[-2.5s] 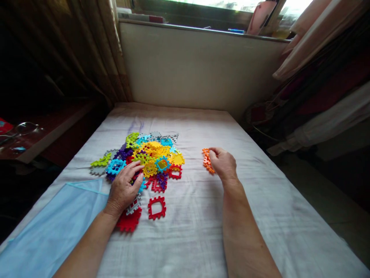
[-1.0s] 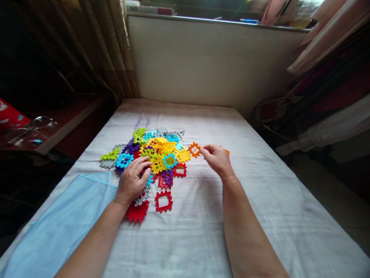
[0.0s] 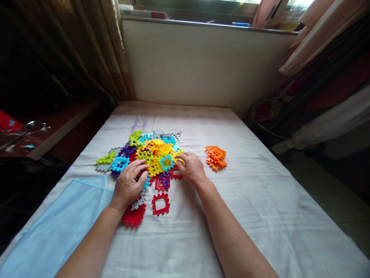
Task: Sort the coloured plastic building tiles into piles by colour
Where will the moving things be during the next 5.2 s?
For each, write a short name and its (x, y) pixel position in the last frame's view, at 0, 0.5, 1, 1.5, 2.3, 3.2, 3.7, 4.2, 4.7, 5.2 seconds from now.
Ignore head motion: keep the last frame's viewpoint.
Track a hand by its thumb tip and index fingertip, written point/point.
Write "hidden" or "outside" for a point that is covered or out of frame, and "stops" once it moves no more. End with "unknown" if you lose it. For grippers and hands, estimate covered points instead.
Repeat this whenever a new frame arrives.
orange lattice tile: hidden hidden hidden (176, 167) (204, 155) hidden hidden hidden hidden hidden
light blue frame tile: (167, 163) (164, 176) (166, 186) stops
left hand: (146, 171)/(149, 167) (144, 172)/(147, 161) (146, 174)/(152, 168) (147, 174)/(151, 167) (147, 173)/(151, 167) (137, 166)/(137, 156) (143, 170)/(145, 165) (133, 167)/(131, 170) (149, 176)/(150, 168) (142, 189)/(144, 184)
right hand: (180, 159)/(176, 158) (167, 174)/(163, 180) (176, 167)/(172, 161) (177, 173)/(177, 169) (202, 160)/(204, 158) (173, 160)/(172, 154) (166, 174)/(165, 171) (168, 176)/(164, 169) (184, 164)/(179, 163) (191, 157)/(187, 155)

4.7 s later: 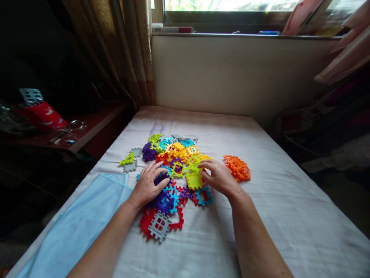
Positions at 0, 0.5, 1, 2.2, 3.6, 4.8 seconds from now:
grey window tile: (160, 225) (160, 225) (160, 225) (160, 225) (163, 237) (190, 219)
red frame tile: (176, 219) (176, 219) (176, 219) (176, 219) (179, 241) (192, 232)
left hand: (167, 178)/(167, 171) (160, 190)/(161, 186) (183, 170)/(182, 156) (190, 165)/(190, 166) (169, 224)/(164, 191) (163, 177)/(159, 166)
right hand: (202, 171)/(197, 169) (209, 165)/(205, 162) (204, 161)/(202, 169) (211, 160)/(206, 167) (259, 176)/(259, 170) (199, 193)/(199, 180)

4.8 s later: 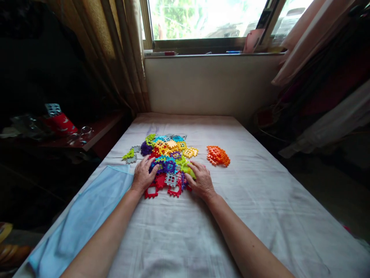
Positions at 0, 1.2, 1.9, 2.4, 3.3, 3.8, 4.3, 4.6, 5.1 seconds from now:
pile of orange tiles: (218, 156) (218, 156) (216, 139) (218, 130) (221, 132) stops
lime green square tile: hidden (190, 171) (194, 174) (194, 174) (194, 174) (198, 173) (197, 172) (196, 172) (201, 164)
grey window tile: (172, 179) (172, 179) (172, 179) (172, 179) (176, 190) (176, 174) stops
left hand: (156, 164)/(154, 158) (165, 166)/(166, 160) (142, 158)/(146, 157) unknown
right hand: (186, 173)/(185, 165) (195, 169)/(191, 164) (211, 143)/(216, 137) (213, 132)/(220, 128) (202, 162)/(200, 161) (195, 177)/(194, 169) (195, 175)/(194, 168) (195, 176)/(194, 168) (202, 167)/(198, 165)

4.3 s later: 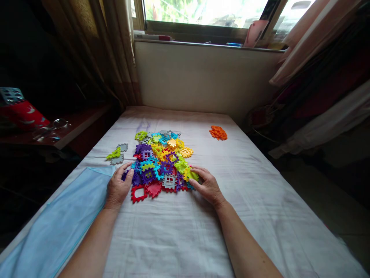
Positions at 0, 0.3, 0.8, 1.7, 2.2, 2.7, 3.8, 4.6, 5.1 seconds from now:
lime green square tile: (192, 176) (191, 177) (196, 168) (218, 168) (220, 168) (220, 168) (220, 168) hidden hidden
lime green toothed tile: hidden hidden (182, 165) (182, 165) (182, 165) (182, 167) (184, 169) (217, 165) (219, 167)
yellow window tile: hidden hidden (190, 177) (190, 177) (186, 179) (180, 187) stops
right hand: (190, 180)/(189, 172) (189, 181)/(188, 172) (197, 171)/(193, 169) (222, 165)/(222, 161) (189, 174)/(187, 173) (190, 174)/(185, 168) (192, 171)/(189, 165) (223, 164)/(222, 160) (226, 165)/(225, 161)

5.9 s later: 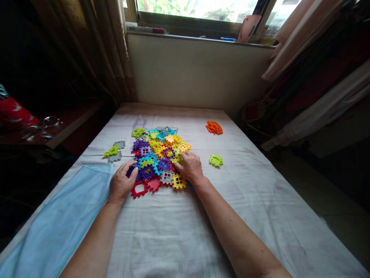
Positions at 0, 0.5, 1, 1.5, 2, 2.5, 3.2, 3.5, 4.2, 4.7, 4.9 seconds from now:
lime green toothed tile: (178, 158) (201, 152) (216, 158) (215, 160) (216, 161) (216, 161) (216, 161) hidden hidden hidden hidden
lime green square tile: (182, 165) (182, 165) (182, 165) (182, 165) (181, 164) (182, 164) (223, 157) (220, 158) (219, 158) stops
yellow window tile: (179, 181) (179, 181) (179, 181) (179, 181) (179, 181) (179, 181) (179, 181) (179, 181) (179, 181) (179, 178) (185, 170)
right hand: (175, 162)/(178, 158) (202, 155)/(203, 154) (220, 157)/(221, 167) (219, 156)/(220, 160) (184, 167)/(185, 160) (186, 166)/(185, 160) (227, 158)/(227, 155) (225, 160)/(224, 157) (201, 157)/(201, 158) (178, 185)/(175, 176) (181, 175)/(180, 167)

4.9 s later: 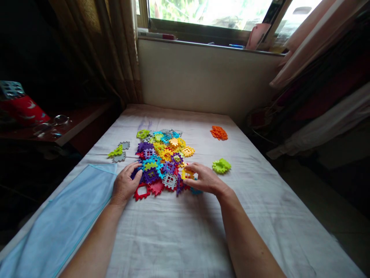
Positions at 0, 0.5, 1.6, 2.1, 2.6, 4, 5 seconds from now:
yellow window tile: (188, 175) (205, 148) (204, 149) hidden hidden hidden hidden
yellow lattice tile: (188, 152) (188, 152) (188, 152) (204, 148) (204, 149) hidden hidden
yellow solid tile: hidden hidden hidden (189, 151) (189, 151) (201, 149) (204, 148)
right hand: (184, 179)/(183, 171) (202, 150)/(206, 148) (186, 156)/(189, 150) (203, 151)/(207, 147) (202, 152)/(204, 148) (199, 149)/(199, 147) (180, 162)/(177, 157)

